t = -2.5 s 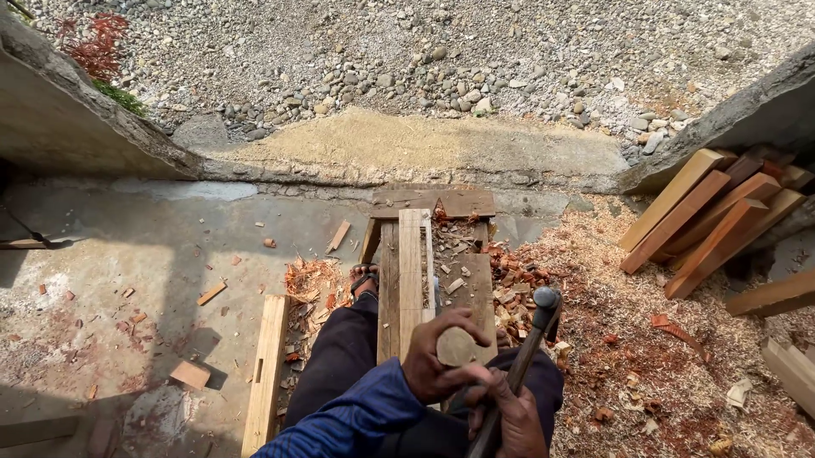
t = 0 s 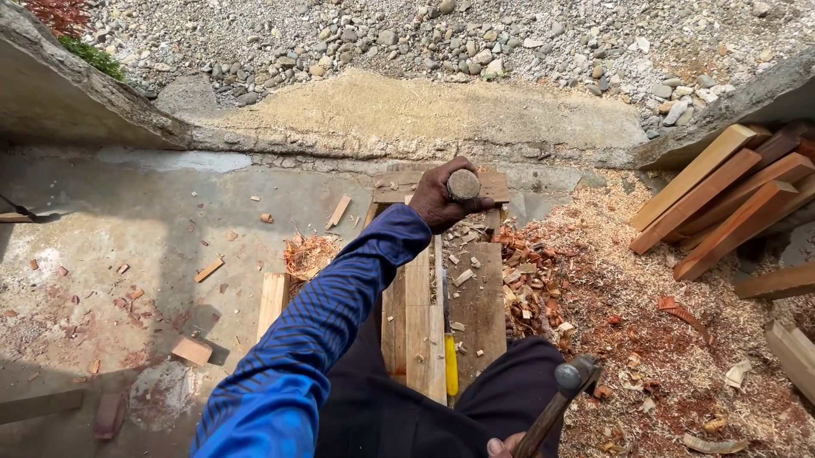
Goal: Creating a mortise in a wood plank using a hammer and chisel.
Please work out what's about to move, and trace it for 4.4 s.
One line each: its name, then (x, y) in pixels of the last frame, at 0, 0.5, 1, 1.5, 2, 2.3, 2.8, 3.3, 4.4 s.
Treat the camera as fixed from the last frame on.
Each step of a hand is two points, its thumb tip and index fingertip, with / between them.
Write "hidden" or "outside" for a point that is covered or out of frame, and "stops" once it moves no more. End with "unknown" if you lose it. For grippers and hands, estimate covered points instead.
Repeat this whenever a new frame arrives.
claw hammer with wooden handle: hidden hidden (524, 378) (611, 189) (653, 198) (466, 202) (577, 240) (591, 267) (469, 212)
chisel with round wooden handle: (462, 186) (457, 179) (457, 191) (456, 188) (451, 191) (441, 189) (453, 225) (444, 164) (438, 197)
left hand: (493, 205)/(473, 183) (488, 196)/(467, 179) (487, 208)/(467, 186) (483, 205)/(468, 185) (479, 207)/(465, 187) (473, 202)/(466, 170) (479, 239)/(467, 221) (472, 180)/(457, 169) (466, 209)/(460, 181)

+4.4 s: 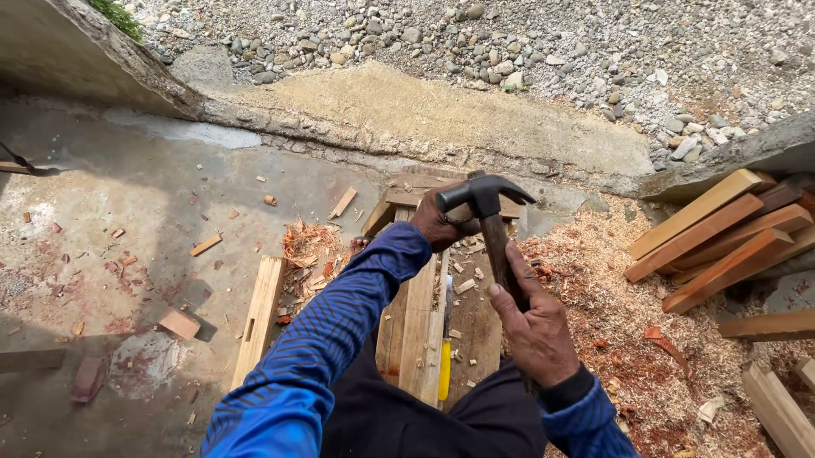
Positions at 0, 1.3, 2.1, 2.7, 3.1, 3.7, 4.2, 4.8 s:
claw hammer with wooden handle: (493, 233) (555, 344) (494, 278) (499, 277) (537, 346) (569, 330) (533, 283) (513, 345)
chisel with round wooden handle: (458, 211) (467, 199) (459, 247) (452, 234) (457, 198) (466, 244) (457, 253) (458, 346)
left hand: (485, 227)/(482, 197) (495, 216)/(478, 206) (485, 248)/(484, 229) (479, 261)/(468, 246) (484, 217)/(470, 208) (491, 259)/(477, 245) (481, 272)/(474, 255) (482, 297)/(480, 279)
right hand: (492, 292)/(510, 246) (538, 398)/(565, 365) (494, 329)/(512, 285) (499, 352)/(518, 304) (523, 405)/(549, 360) (551, 394)/(583, 345) (526, 354)/(548, 298) (506, 394)/(526, 350)

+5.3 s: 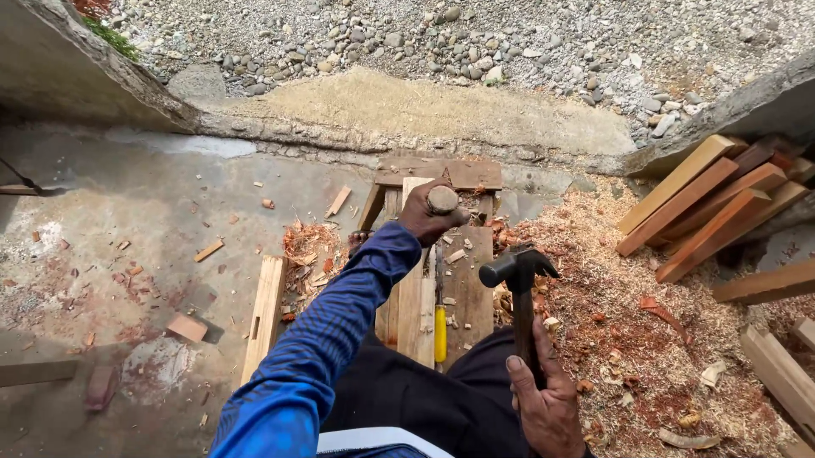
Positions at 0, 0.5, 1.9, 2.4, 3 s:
claw hammer with wooden handle: (523, 305) (584, 249) (517, 350) (514, 334) (585, 277)
chisel with round wooden handle: (442, 200) (443, 233) (444, 238) (441, 238) (439, 248)
left hand: (468, 217)/(453, 208) (467, 246)/(455, 234) (473, 247)/(456, 241) (468, 246)/(453, 239) (467, 253)/(452, 246)
right hand: (513, 363)/(535, 325) (559, 320)/(604, 266) (491, 385)/(499, 397) (493, 369)/(497, 382) (568, 313)/(543, 314)

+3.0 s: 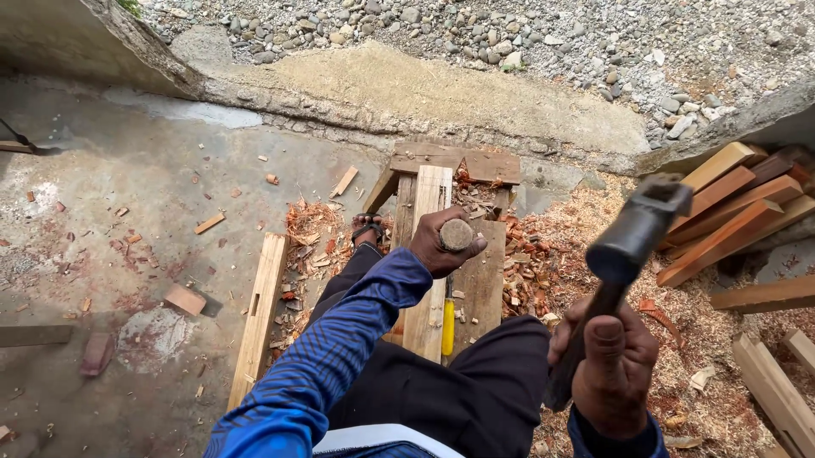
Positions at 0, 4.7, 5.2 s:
chisel with round wooden handle: (456, 235) (420, 160) (425, 171)
left hand: (485, 243)/(469, 234) (451, 161)/(440, 156) (456, 169)/(444, 164)

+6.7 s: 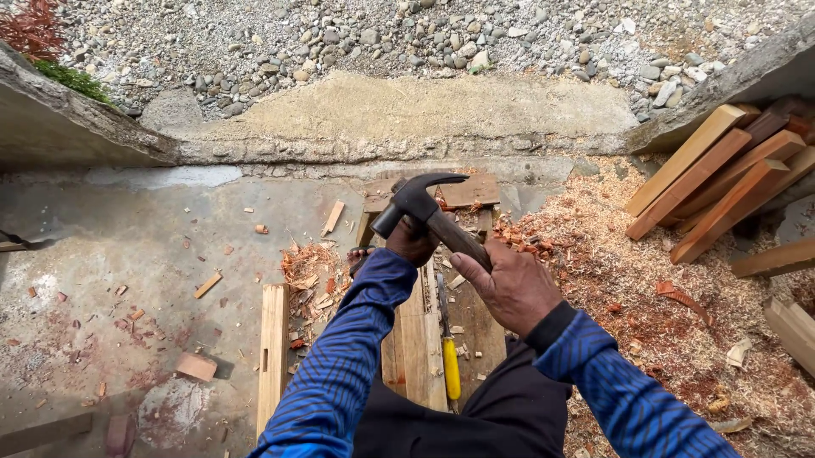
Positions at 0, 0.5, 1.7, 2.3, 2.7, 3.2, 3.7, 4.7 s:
claw hammer with wooden handle: (439, 224) (479, 198) (436, 176) (444, 202) (456, 189) (490, 261) (513, 283) (514, 286)
chisel with round wooden handle: (410, 223) (386, 183) (421, 205) (420, 212) (427, 204) (388, 182) (381, 191) (377, 213)
left hand: (445, 223)/(445, 212) (428, 194)/(411, 175) (448, 203)/(443, 203) (450, 196)/(438, 177) (458, 202)/(443, 186) (424, 178)/(412, 183) (419, 184)/(407, 190) (414, 209)/(403, 213)
right hand: (457, 261)/(484, 270) (489, 260)/(491, 258) (451, 224)/(479, 225) (464, 226)/(487, 232) (462, 234)/(484, 236) (492, 298)/(497, 320) (516, 326)/(517, 351) (515, 329)/(513, 351)

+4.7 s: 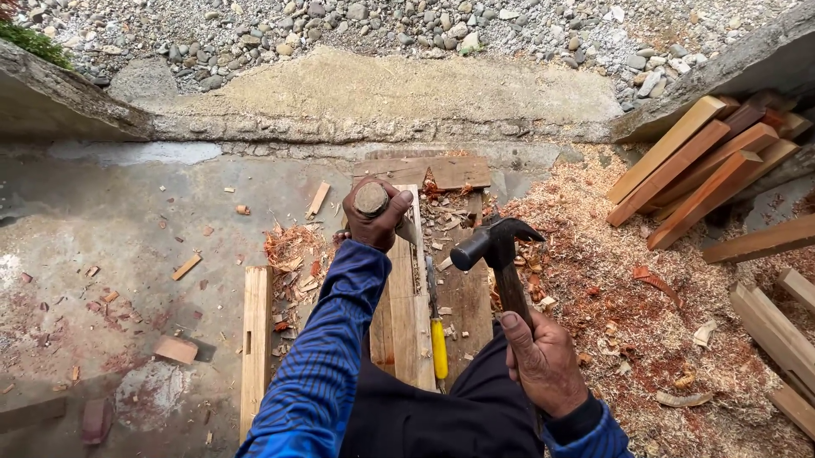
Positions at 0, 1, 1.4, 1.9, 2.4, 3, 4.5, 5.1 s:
claw hammer with wooden handle: (507, 275) (442, 230) (442, 215) (446, 214) (448, 226) (504, 299) (442, 232) (462, 271)
chisel with round wooden handle: (371, 200) (401, 223) (411, 218) (414, 216) (414, 223) (386, 189) (412, 230) (421, 279)
left hand: (408, 196)/(396, 200) (437, 207)/(424, 199) (442, 216)/(437, 203) (442, 219)/(434, 200) (448, 221)/(440, 203) (419, 186)/(406, 190) (444, 228)/(431, 206) (446, 230)/(439, 216)
right hand: (508, 317)/(503, 338) (459, 268)/(491, 279) (457, 251)/(479, 257) (460, 249)/(486, 255) (457, 263)/(481, 281) (506, 341)/(499, 361) (459, 274)/(477, 280) (467, 303)/(474, 308)

